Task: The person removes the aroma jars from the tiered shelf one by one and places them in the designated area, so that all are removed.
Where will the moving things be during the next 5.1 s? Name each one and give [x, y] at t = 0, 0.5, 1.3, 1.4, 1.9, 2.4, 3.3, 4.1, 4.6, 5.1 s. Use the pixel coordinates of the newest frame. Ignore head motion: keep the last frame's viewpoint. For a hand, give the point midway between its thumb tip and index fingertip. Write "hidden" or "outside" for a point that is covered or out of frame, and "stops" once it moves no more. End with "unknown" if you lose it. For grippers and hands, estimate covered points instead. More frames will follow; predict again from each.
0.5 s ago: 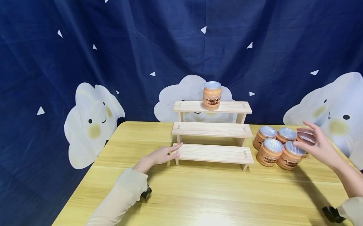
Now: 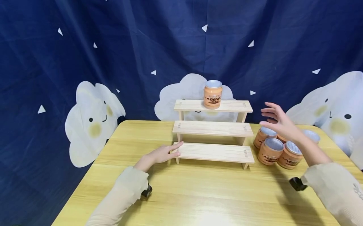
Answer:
orange aroma jar with silver lid: [213, 94] [213, 94] [213, 95] [213, 95] [214, 95] [229, 96] [291, 116] [318, 137] [332, 147] [326, 155]
right hand: [262, 112] [235, 96] [215, 87] [214, 87] [215, 88] [230, 90] [296, 110] unknown

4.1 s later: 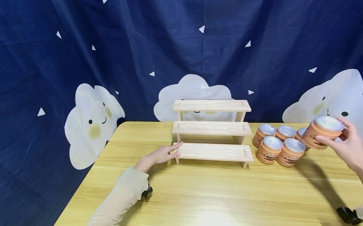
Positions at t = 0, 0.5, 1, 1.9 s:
orange aroma jar with silver lid: [316, 135] [330, 145] [324, 153] [314, 156]

